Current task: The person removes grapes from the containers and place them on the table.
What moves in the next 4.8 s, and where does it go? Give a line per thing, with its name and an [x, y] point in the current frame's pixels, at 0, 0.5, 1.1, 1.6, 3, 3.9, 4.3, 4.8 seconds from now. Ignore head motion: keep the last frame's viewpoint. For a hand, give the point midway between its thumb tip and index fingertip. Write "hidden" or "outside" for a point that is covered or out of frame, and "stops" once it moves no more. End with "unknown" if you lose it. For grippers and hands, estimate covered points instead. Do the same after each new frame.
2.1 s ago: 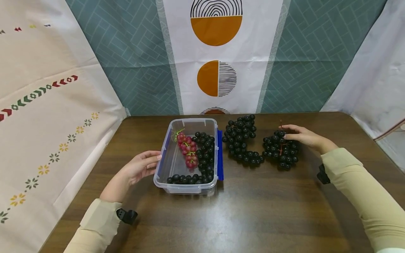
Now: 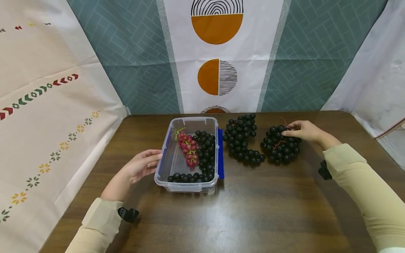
right hand: [284, 131] [287, 129] [281, 125] [258, 129] [191, 162] [181, 178] stops

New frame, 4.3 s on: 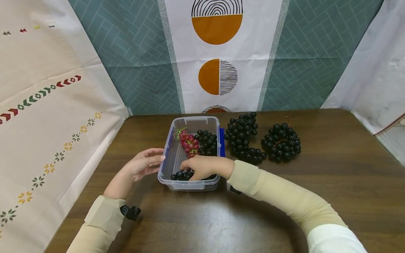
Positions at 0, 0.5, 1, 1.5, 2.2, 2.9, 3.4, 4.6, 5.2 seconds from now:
small bunch of black grapes: [188, 176] [188, 176] [189, 176] [191, 174] [192, 170] [191, 164] [190, 158] [200, 150] [215, 148]
right hand: [183, 177] [182, 178] [182, 178] [186, 175] [183, 164] [186, 157] [188, 149] [209, 139] [225, 131]

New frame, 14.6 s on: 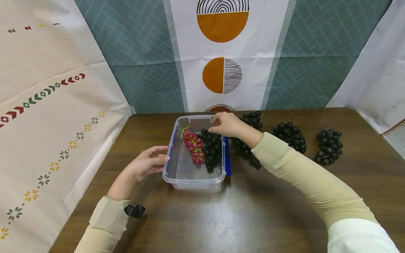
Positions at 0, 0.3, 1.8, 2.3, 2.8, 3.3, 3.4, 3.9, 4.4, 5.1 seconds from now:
tapered bunch of black grapes: [211, 149] [211, 149] [212, 153] [213, 154] [214, 153] [212, 153] [212, 152] [209, 152] [207, 149] [203, 146]
right hand: [209, 127] [205, 128] [205, 140] [204, 142] [205, 142] [204, 141] [204, 140] [202, 137] [201, 135] [203, 131]

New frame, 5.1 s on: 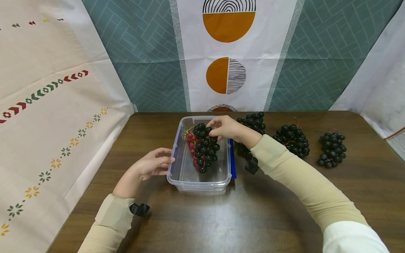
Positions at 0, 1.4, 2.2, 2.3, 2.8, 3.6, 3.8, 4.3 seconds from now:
tapered bunch of black grapes: [206, 146] [224, 133] [255, 130] [261, 129] [297, 133] [327, 158] [334, 164] [339, 174]
right hand: [207, 131] [234, 118] [270, 117] [276, 117] [311, 125] [347, 150] [354, 160] [359, 174]

